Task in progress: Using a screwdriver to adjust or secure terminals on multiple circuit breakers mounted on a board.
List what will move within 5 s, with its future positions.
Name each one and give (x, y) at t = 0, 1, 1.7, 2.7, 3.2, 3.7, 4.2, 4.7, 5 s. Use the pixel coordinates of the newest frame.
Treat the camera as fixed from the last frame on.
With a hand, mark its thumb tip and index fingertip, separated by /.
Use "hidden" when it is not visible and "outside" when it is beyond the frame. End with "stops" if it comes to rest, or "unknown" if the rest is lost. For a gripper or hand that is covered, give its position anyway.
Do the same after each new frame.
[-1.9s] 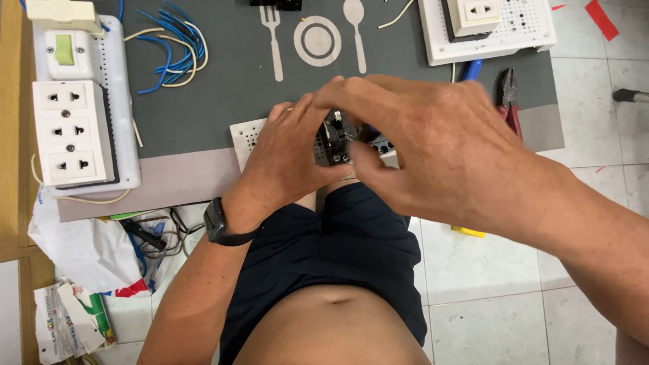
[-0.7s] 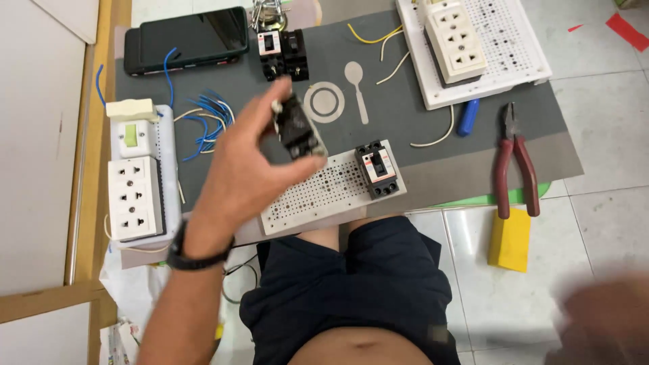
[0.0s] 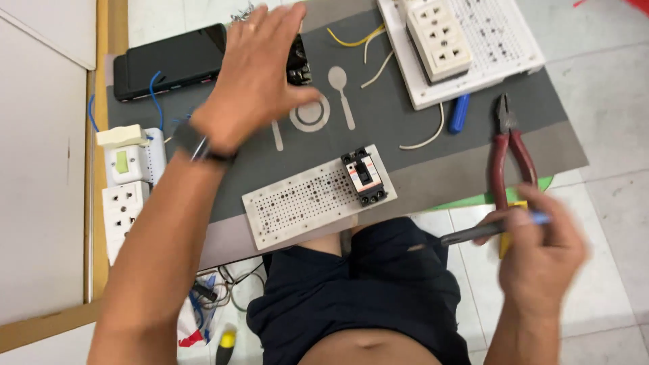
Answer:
white perforated mounting board: (318, 197) (319, 207) (318, 209) (288, 215) (283, 216) (277, 216) (281, 214) (283, 216) (288, 213)
black circuit breaker with white face: (363, 176) (376, 200) (364, 190) (357, 196) (353, 208) (353, 199) (348, 193) (353, 196) (357, 194)
dark screwdriver with blue cap: (487, 230) (423, 186) (372, 131) (333, 147) (359, 150) (356, 145) (343, 157) (354, 148) (357, 148)
left hand: (318, 108)/(303, 19) (347, 234)/(336, 184) (379, 240)/(343, 159) (382, 226)/(352, 151) (375, 218)/(354, 156) (379, 225)/(348, 148) (377, 220)/(353, 157) (379, 219)/(352, 143) (386, 215)/(355, 139)
right hand: (513, 213)/(516, 191) (425, 164)/(434, 151) (363, 101)/(351, 96) (312, 94)/(329, 150) (386, 99)/(356, 101) (366, 95)/(343, 91) (349, 102)/(324, 121) (371, 83)/(349, 99) (335, 82)/(318, 114)

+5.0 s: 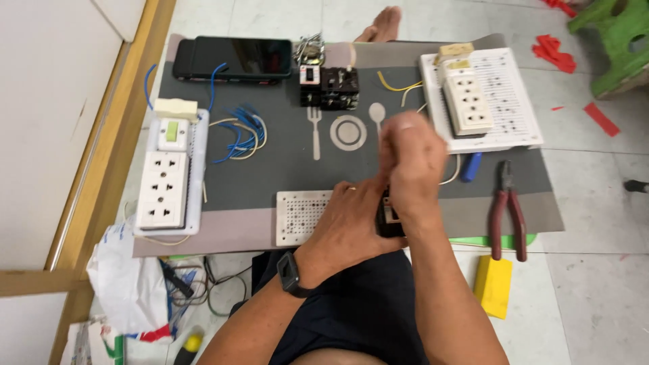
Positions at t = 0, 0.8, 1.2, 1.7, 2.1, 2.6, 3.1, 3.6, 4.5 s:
left hand: (409, 238)/(395, 168) (403, 234)/(402, 190) (427, 252)/(399, 175) (416, 243)/(407, 187) (420, 249)/(397, 190) (422, 250)/(398, 183) (433, 249)/(416, 166) (419, 246)/(398, 206) (423, 247)/(394, 183)
right hand: (411, 118)/(386, 139) (433, 135)/(404, 134) (422, 136)/(401, 152) (407, 133)/(384, 150) (385, 135)/(382, 163) (415, 125)/(411, 169) (437, 129)/(437, 165) (412, 117)/(416, 162) (361, 136)/(376, 174)

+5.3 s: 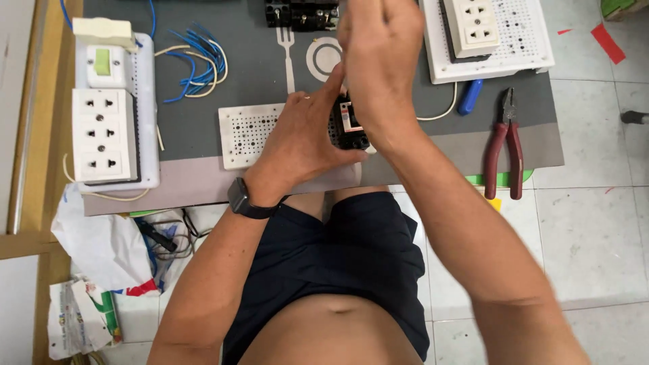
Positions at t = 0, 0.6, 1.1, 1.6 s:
dark screwdriver with blue cap: hidden (348, 41) (349, 42) (324, 54)
left hand: (366, 154)/(348, 62) (356, 101)/(355, 86) (361, 76)/(353, 84) (352, 79)/(350, 79)
right hand: outside/(359, 29) outside/(336, 45) outside/(342, 26) outside/(319, 16)

